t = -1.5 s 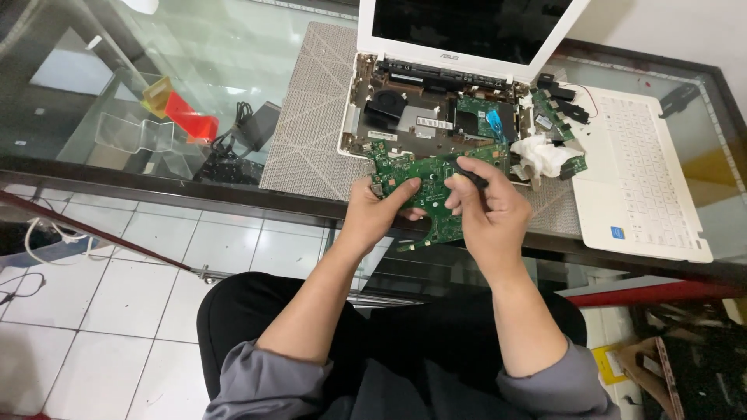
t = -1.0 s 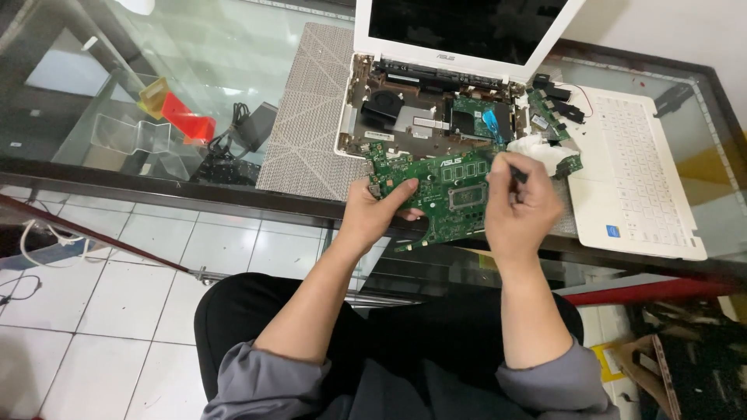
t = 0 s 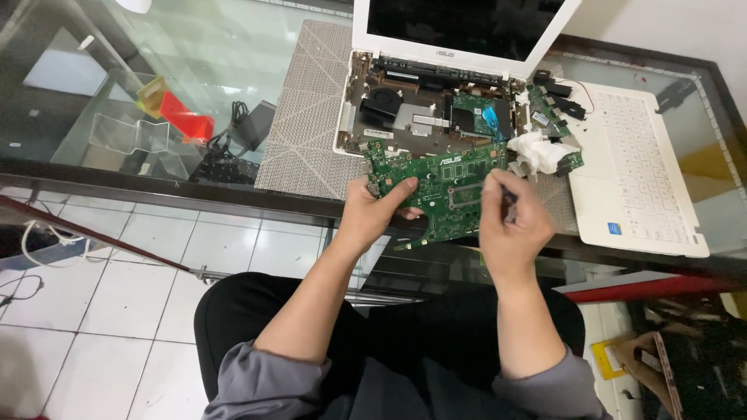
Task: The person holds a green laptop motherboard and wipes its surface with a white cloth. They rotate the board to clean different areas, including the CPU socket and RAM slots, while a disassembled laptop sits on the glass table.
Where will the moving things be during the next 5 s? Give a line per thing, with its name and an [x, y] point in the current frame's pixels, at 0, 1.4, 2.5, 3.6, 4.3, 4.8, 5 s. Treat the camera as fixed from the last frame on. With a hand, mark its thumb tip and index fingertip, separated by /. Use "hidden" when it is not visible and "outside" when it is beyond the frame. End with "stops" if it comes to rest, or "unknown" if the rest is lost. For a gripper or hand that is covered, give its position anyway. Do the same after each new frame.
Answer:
green laptop motherboard: [441, 191] [441, 192] [442, 207] [442, 208] [456, 174] [444, 165] [440, 167]
small black-handled brush: [509, 197] [540, 166] hidden hidden hidden hidden hidden
left hand: [416, 182]/[413, 188] [413, 184]/[412, 186] [420, 196]/[420, 197] [420, 197]/[420, 199] [431, 211]/[427, 188] [418, 190]/[411, 172] [416, 185]/[414, 171]
right hand: [492, 183]/[490, 176] [546, 171]/[544, 157] [472, 182]/[479, 174] [495, 179]/[491, 187] [514, 180]/[507, 178] [491, 198]/[489, 198] [490, 187]/[486, 201]

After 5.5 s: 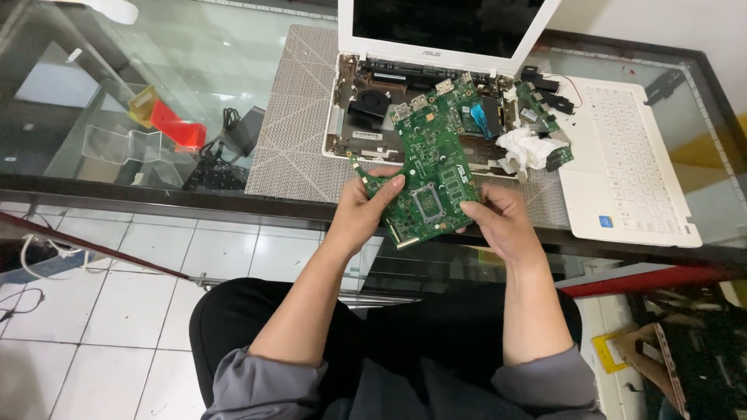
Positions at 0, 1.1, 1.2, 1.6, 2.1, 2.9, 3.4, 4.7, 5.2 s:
left hand: [399, 184]/[401, 179] [423, 195]/[413, 181] stops

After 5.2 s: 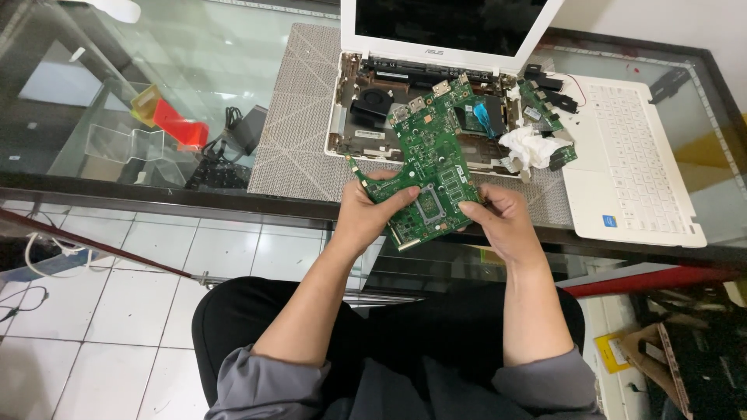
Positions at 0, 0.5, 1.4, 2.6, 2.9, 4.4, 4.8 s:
right hand: [459, 206]/[464, 210] [455, 205]/[460, 209] [455, 203]/[459, 206] [457, 201]/[459, 205] [458, 201]/[460, 204] [471, 195]/[473, 200] [458, 188]/[467, 189]

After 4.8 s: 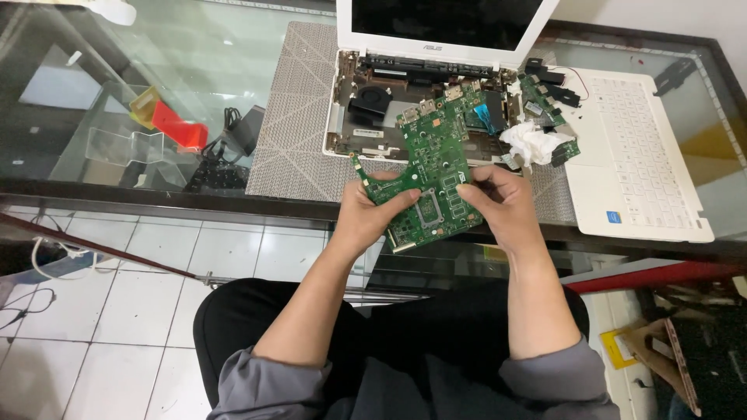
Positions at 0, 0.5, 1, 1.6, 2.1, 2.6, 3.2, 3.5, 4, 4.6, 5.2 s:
green laptop motherboard: [435, 170] [438, 173] [437, 174] [449, 170] [457, 162] [454, 161] stops
left hand: [425, 197]/[414, 183] [422, 197]/[413, 183] [425, 197]/[415, 183] [412, 199]/[403, 197] [419, 196]/[395, 209] [402, 175]/[394, 205] [399, 176]/[392, 207] [403, 178]/[394, 207] stops
right hand: [458, 186]/[467, 187] [466, 166]/[470, 195] [472, 165]/[476, 203] [480, 169]/[479, 190] [496, 166]/[490, 185] [493, 168]/[487, 185] stops

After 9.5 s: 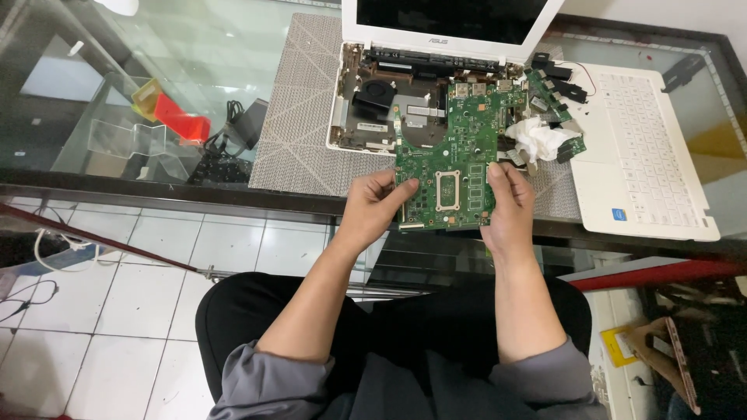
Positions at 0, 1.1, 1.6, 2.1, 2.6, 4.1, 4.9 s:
right hand: [497, 167]/[493, 185] [497, 168]/[493, 184] [471, 176]/[480, 183] [464, 173]/[477, 186] [490, 168]/[489, 185] [501, 164]/[492, 187] [482, 168]/[485, 185]

